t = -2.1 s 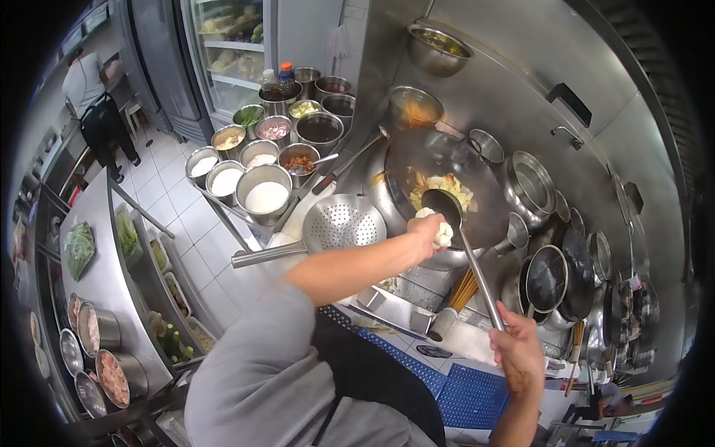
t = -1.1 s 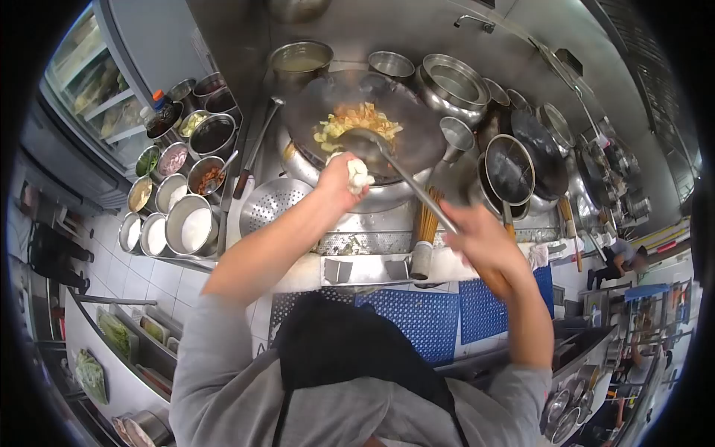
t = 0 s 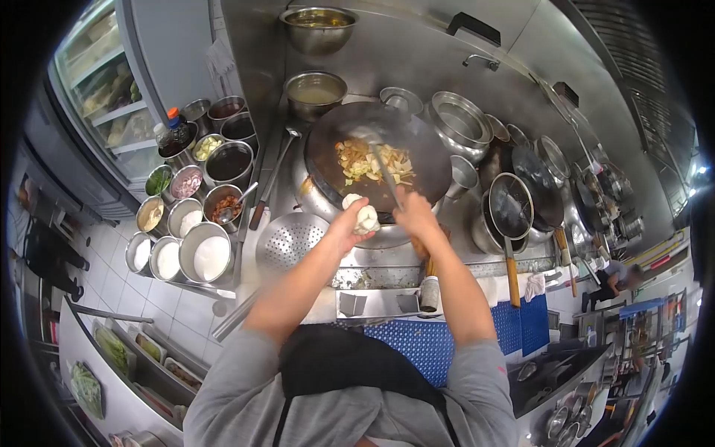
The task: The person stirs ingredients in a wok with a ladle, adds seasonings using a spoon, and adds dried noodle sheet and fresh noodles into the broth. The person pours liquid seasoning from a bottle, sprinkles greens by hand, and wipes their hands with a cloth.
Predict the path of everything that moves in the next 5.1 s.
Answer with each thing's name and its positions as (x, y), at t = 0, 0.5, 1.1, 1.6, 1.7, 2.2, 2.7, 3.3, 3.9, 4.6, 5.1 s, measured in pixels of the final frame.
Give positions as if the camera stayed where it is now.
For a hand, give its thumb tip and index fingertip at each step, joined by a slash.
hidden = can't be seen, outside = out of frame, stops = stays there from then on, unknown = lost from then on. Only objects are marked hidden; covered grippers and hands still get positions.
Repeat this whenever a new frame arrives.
large black wok: (378, 156) (382, 177) (384, 176) (383, 159) (381, 159) (376, 158) (376, 158) (376, 158) (383, 168) (377, 161) (377, 161)
long metal ladle with wooden grip: (391, 187) (424, 213) (436, 195) (451, 209) (451, 205) (353, 101) (323, 98) (412, 166) (433, 204) (445, 212) (359, 105)
crumpled white cloth: (364, 216) (382, 237) (372, 259) (363, 215) (359, 215) (318, 249) (264, 276) (360, 231) (382, 221) (391, 274) (392, 303)
left hand: (366, 199)/(368, 205) (382, 219)/(382, 217) (379, 243)/(377, 235) (370, 200)/(369, 201) (366, 203)/(364, 202) (329, 242)/(330, 233) (266, 269)/(274, 262) (347, 203)/(364, 215) (382, 206)/(381, 204) (403, 279)/(393, 267) (391, 314)/(392, 279)
right hand: (397, 210)/(400, 195) (438, 259)/(441, 229) (449, 233)/(453, 209) (462, 249)/(465, 228) (463, 249)/(465, 228) (357, 119)/(357, 114) (337, 94)/(334, 97) (419, 176)/(420, 178) (436, 250)/(445, 225) (451, 265)/(460, 239) (373, 130)/(371, 127)

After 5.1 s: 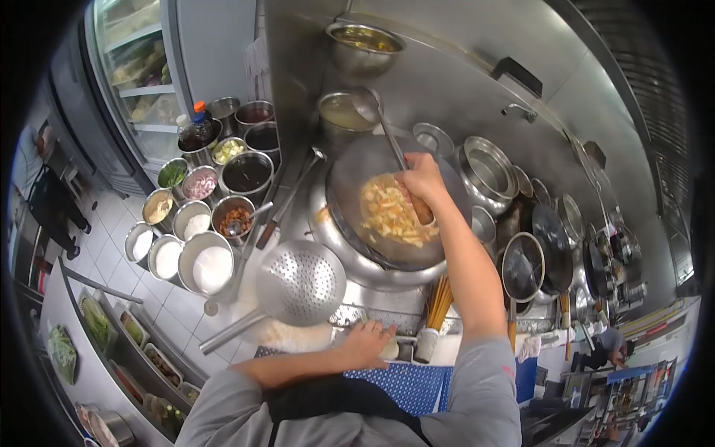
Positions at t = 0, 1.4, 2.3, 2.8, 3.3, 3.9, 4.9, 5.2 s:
long metal ladle with wooden grip: (393, 145) (463, 265) (449, 245) (434, 188) (365, 126) (429, 180) (263, 250) (240, 231)
left hand: (384, 361)/(392, 328) (401, 306)/(408, 274) (403, 268)/(396, 267) (405, 269)/(406, 257) (235, 297)/(233, 288) (275, 316)/(272, 306) (192, 324)/(195, 316) (169, 308)/(173, 301)
right hand: (403, 175)/(402, 170) (470, 318)/(480, 288) (441, 278)/(452, 264) (436, 234)/(444, 208) (365, 144)/(368, 145) (442, 197)/(437, 201) (275, 316)/(282, 286) (246, 288)/(255, 260)

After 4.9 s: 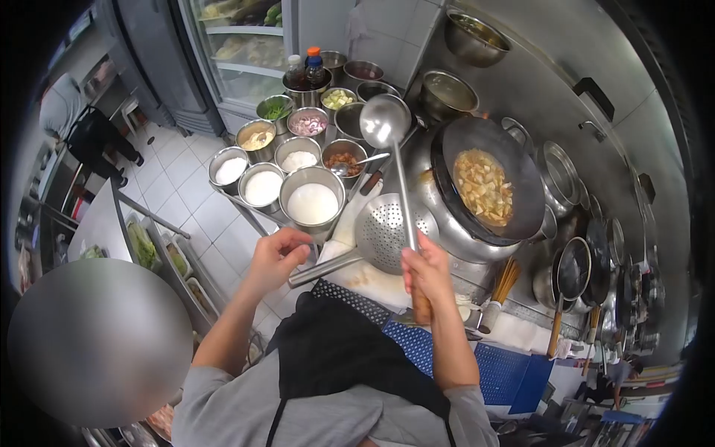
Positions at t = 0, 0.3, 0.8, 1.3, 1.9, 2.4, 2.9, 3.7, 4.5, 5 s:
long metal ladle with wooden grip: (402, 188) (367, 169) (372, 173) (371, 175) (493, 204) (509, 219) (509, 238) (431, 177) (386, 159) (375, 153)
small metal seasoning spoon: hidden (257, 135) (257, 135) (257, 135) hidden hidden hidden (248, 128) (252, 136) (242, 132)
left hand: (307, 249)/(309, 241) (275, 230)/(279, 224) (282, 241)/(283, 236) (287, 250)/(287, 245) (314, 254)/(316, 247) (307, 230)/(307, 222) (274, 120)/(273, 113) (243, 123)/(241, 122) (244, 129)/(244, 129) (231, 121)/(232, 125)
right hand: (403, 251)/(408, 226) (365, 223)/(375, 200) (370, 220)/(376, 200) (369, 226)/(376, 202) (485, 259)/(490, 240) (511, 272)/(515, 251) (488, 292)/(505, 275) (401, 250)/(413, 235) (374, 229)/(388, 214) (374, 218)/(383, 204)

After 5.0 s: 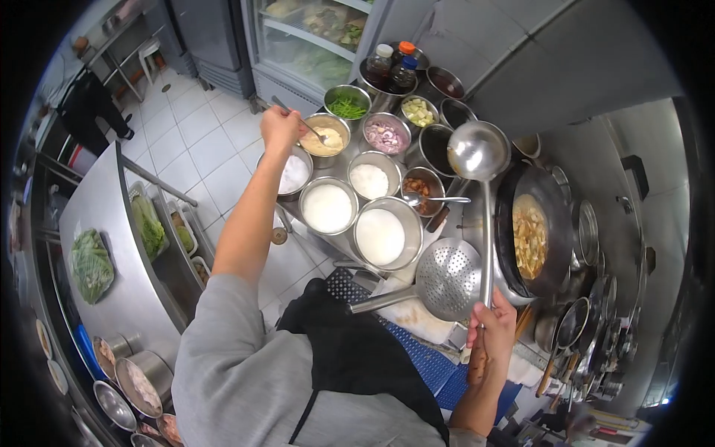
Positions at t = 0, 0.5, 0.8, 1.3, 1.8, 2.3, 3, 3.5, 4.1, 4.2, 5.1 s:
long metal ladle with wooden grip: (488, 229) (436, 232) (440, 236) (440, 237) (451, 244) (436, 252) (474, 248) (475, 249) (451, 243) (458, 248) (452, 235)
small metal seasoning spoon: (306, 126) (306, 105) (311, 193) (322, 203) (321, 208) (368, 163) (379, 169) (368, 166) (349, 137) (318, 122) (317, 129)
left hand: (297, 110)/(296, 115) (322, 108)/(320, 104) (301, 180)/(300, 176) (317, 195)/(316, 192) (312, 193)/(313, 192) (357, 142)/(356, 137) (377, 166)/(373, 164) (355, 145)/(353, 148) (336, 122)/(335, 122) (315, 111)/(312, 110) (307, 114)/(305, 116)
right hand: (477, 304)/(480, 282) (448, 291)/(437, 270) (453, 309)/(445, 286) (449, 316)/(447, 289) (454, 323)/(453, 297) (455, 328)/(448, 303) (473, 330)/(470, 305) (477, 326)/(472, 306) (455, 326)/(453, 300) (458, 327)/(457, 300) (455, 318)/(454, 293)

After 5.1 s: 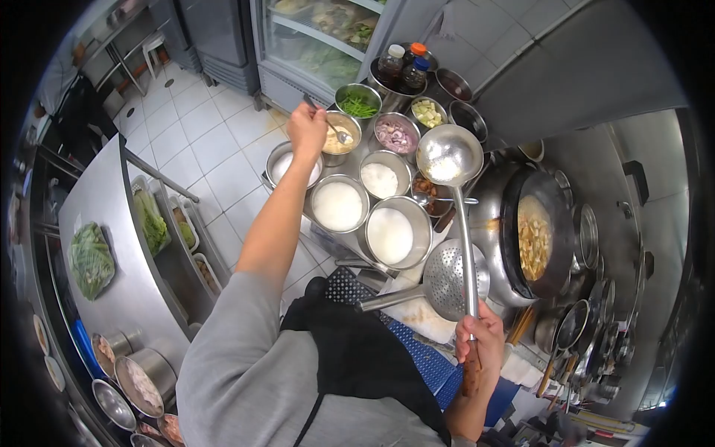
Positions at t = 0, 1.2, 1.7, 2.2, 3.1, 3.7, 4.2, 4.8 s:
long metal ladle with wooden grip: (465, 235) (477, 261) (478, 265) (554, 291) (553, 305) (544, 301) (553, 297) (537, 322)
small metal seasoning spoon: (331, 126) (402, 151) (436, 166) (408, 222) (390, 255) (374, 254) (402, 270) (402, 270)
left hand: (319, 111)/(317, 113) (394, 158)/(389, 157) (416, 142)/(414, 140) (315, 177)/(315, 177) (306, 204)/(298, 207) (309, 216)/(303, 220) (324, 218)/(309, 242) (550, 352)/(577, 298)
right hand: (467, 316)/(465, 292) (477, 328)/(470, 306) (476, 330)/(473, 306) (528, 339)/(536, 319) (538, 332)/(541, 317) (531, 341)/(541, 324) (543, 322)/(541, 316) (538, 357)/(545, 349)

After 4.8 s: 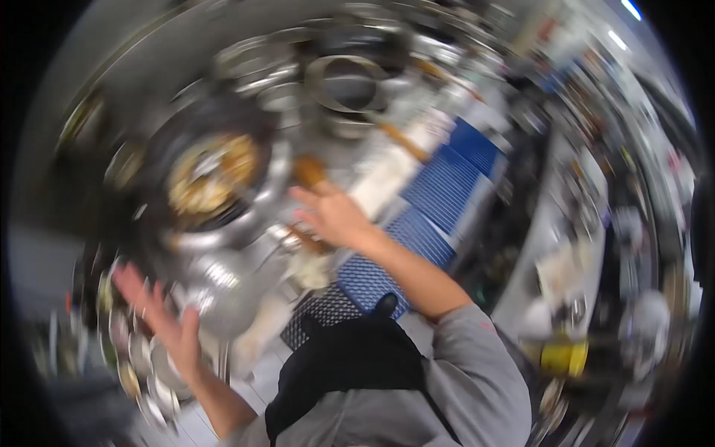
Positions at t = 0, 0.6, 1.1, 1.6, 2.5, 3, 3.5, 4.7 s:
long metal ladle with wooden grip: (251, 203) (251, 203) (251, 203) (251, 203) (251, 203) (220, 187) (281, 166) (253, 139)
dried noodle sheet: (564, 272) (564, 272) (560, 273) (570, 263) (157, 166) (117, 205) (135, 225) (146, 215)
left hand: (196, 310)/(128, 272) (505, 214)/(514, 226) (545, 272)/(536, 275) (550, 260)/(549, 257) (139, 214)/(140, 190) (96, 248)/(99, 235) (88, 237)/(95, 233) (108, 200)/(117, 206)
right hand: (299, 215)/(298, 193) (502, 246)/(512, 225) (556, 299)/(560, 306) (561, 292)/(561, 293) (240, 189)/(242, 173) (271, 197)/(249, 178) (353, 187)/(332, 168) (266, 164)/(268, 155)

